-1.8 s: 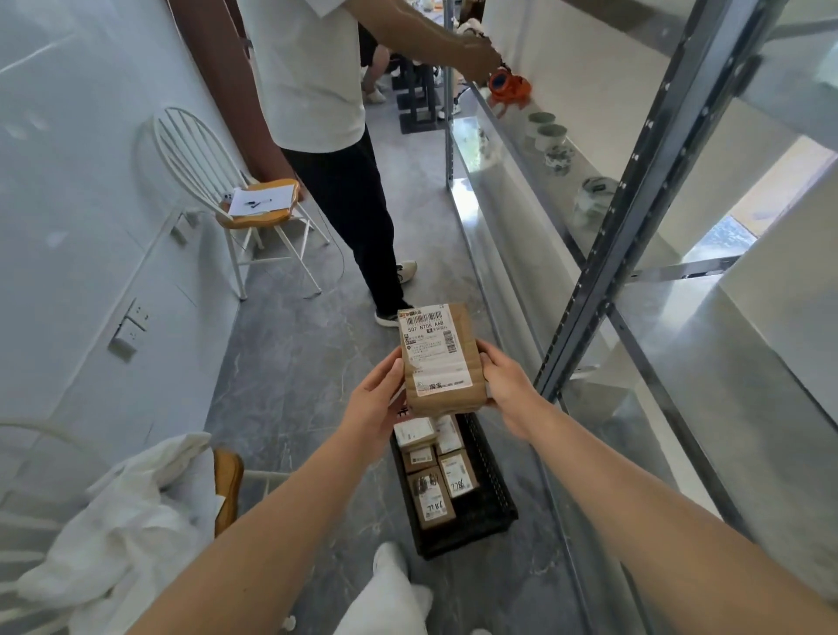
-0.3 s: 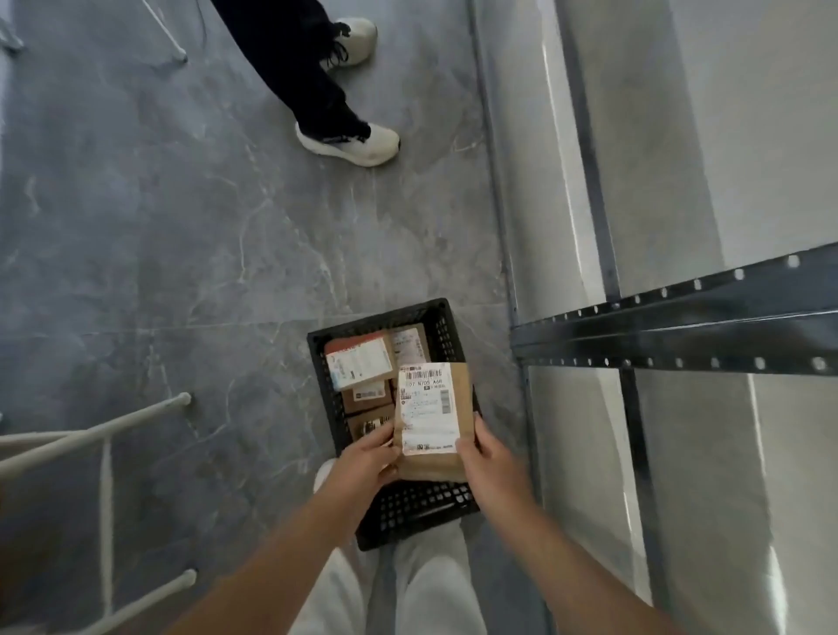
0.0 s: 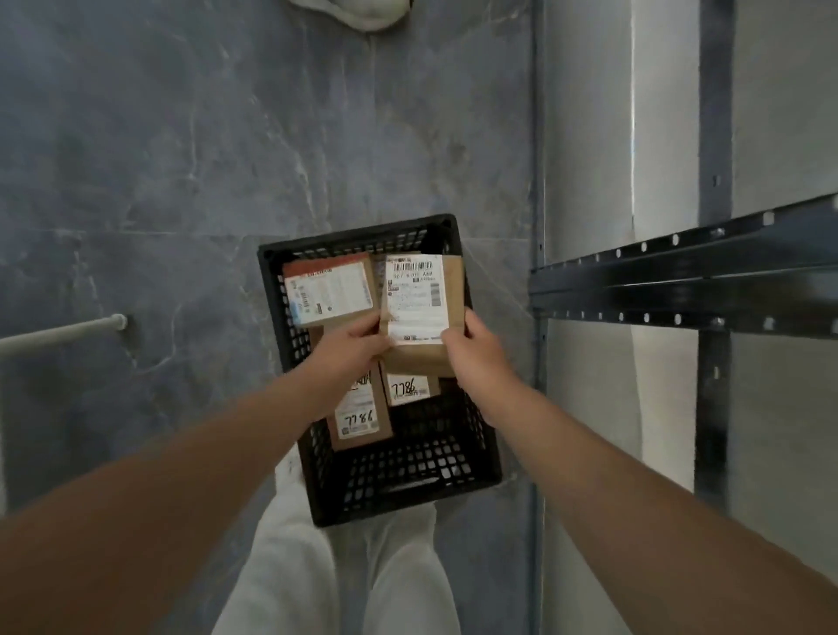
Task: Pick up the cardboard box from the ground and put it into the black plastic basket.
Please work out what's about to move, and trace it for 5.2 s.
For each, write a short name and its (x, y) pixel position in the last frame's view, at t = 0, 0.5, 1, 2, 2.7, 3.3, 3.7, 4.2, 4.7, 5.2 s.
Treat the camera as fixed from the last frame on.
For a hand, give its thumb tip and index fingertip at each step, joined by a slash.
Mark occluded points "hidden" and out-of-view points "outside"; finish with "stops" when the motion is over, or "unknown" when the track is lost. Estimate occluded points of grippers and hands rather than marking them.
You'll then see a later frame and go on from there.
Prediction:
cardboard box with white shipping label: (422, 312) (409, 279) (404, 280) hidden hidden hidden hidden hidden hidden hidden
left hand: (387, 345)/(391, 314) (391, 326)/(375, 303) (407, 339)/(397, 308) unknown
right hand: (449, 331)/(441, 303) (429, 320)/(448, 275) (413, 338)/(435, 293) unknown

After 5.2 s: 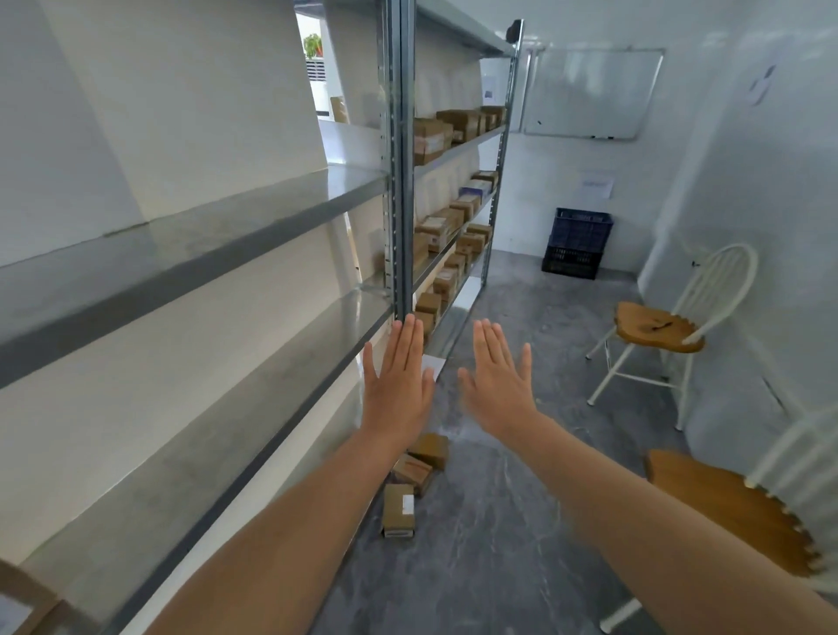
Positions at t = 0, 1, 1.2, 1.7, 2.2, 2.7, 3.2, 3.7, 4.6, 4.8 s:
cardboard box with yellow tape: (429, 450) (429, 450) (429, 450) (429, 450) (429, 450) (429, 450) (429, 450) (429, 450) (435, 444) (454, 416)
left hand: (427, 365)/(411, 321) (568, 311)/(559, 277) (561, 319)/(552, 288) (507, 287)/(498, 261) (447, 301)/(440, 283) (443, 312)/(434, 302) (447, 332)/(435, 327) (435, 403)/(427, 402) (422, 436)/(418, 436) (440, 404)/(436, 404)
right hand: (465, 363)/(482, 320) (591, 308)/(604, 281) (581, 317)/(591, 291) (529, 287)/(537, 266) (468, 291)/(475, 274) (467, 297)/(473, 282) (481, 321)/(484, 311) (477, 390)/(479, 383) (450, 441)/(449, 436) (470, 411)/(468, 406)

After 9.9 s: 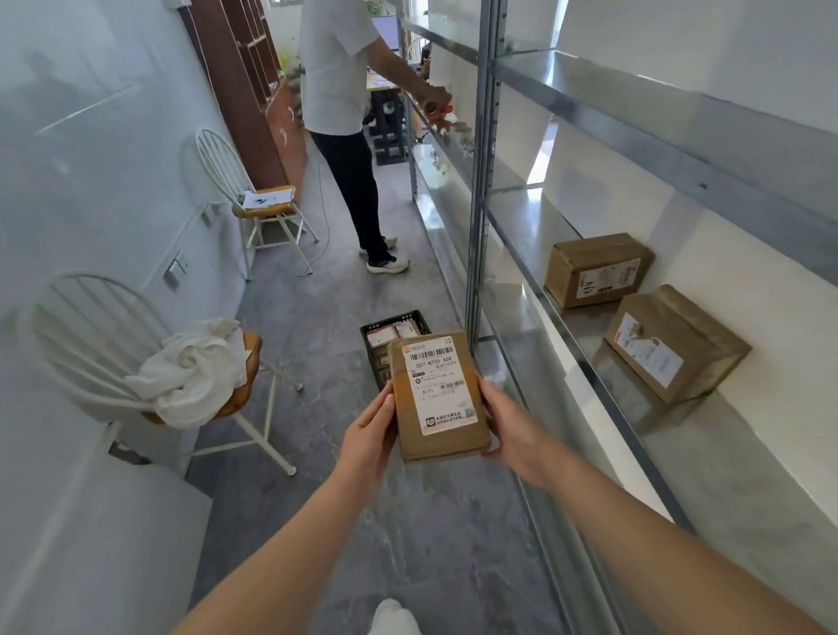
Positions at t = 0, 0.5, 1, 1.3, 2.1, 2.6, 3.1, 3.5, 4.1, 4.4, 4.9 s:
cardboard box with yellow tape: (439, 394) (416, 339) (361, 312) (360, 299) (378, 267) (368, 256) (342, 247) (346, 243) (362, 262) (381, 289) (391, 329)
left hand: (396, 400)/(398, 384) (377, 346)/(381, 336) (330, 320)/(336, 316) (333, 303)/(335, 301) (357, 269)/(343, 270) (332, 248)/(335, 254) (311, 245)/(313, 253) (315, 252)/(321, 257) (338, 276)/(342, 276) (357, 303)/(360, 298) (369, 334)/(373, 335)
right hand: (481, 377)/(457, 378) (441, 321)/(424, 322) (380, 293)/(371, 300) (382, 282)/(371, 288) (397, 251)/(387, 260) (384, 245)/(380, 249) (365, 232)/(371, 241) (373, 225)/(370, 233) (383, 249)/(381, 248) (401, 280)/(398, 279) (409, 326)/(403, 320)

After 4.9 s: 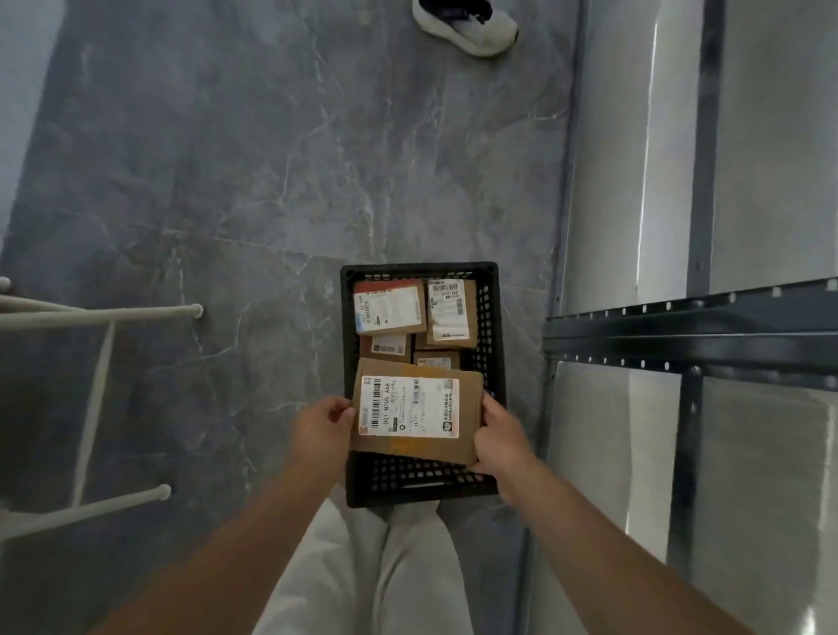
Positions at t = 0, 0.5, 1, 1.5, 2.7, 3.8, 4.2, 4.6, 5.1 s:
cardboard box with yellow tape: (416, 411) (401, 374) (400, 372) (407, 384) (387, 368) hidden hidden hidden hidden
left hand: (349, 408)/(360, 407) (367, 384)/(363, 382) (387, 406)/(358, 370) (376, 395)/(372, 362) (390, 390)/(389, 363) unknown
right hand: (467, 426)/(456, 384) (430, 384)/(442, 355) (424, 382)/(442, 346) (422, 402)/(448, 363) (423, 399)/(436, 371) unknown

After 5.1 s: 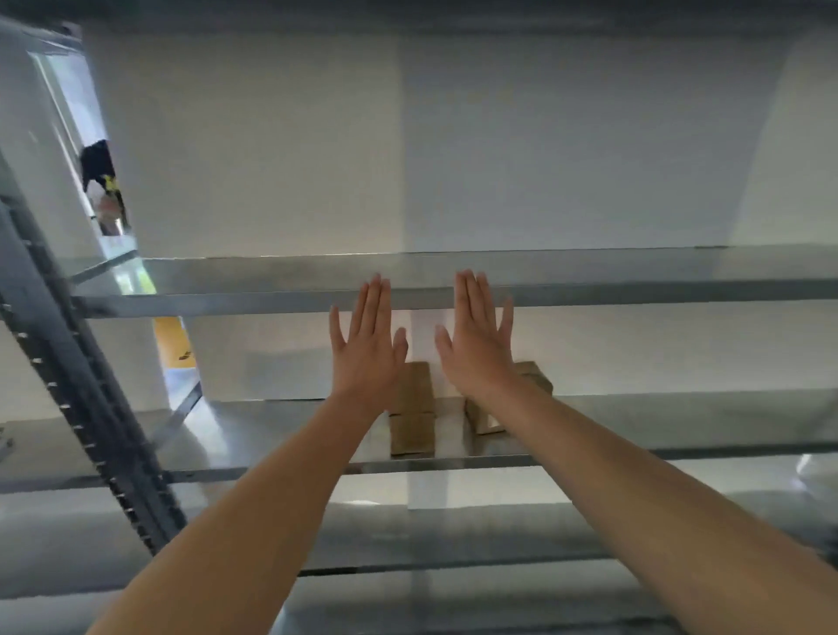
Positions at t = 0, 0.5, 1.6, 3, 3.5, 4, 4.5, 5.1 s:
left hand: (397, 326)/(379, 281) (737, 379)/(723, 328) outside outside outside outside outside outside/(826, 630)
right hand: (439, 320)/(466, 272) (775, 386)/(829, 345) outside outside outside outside outside outside

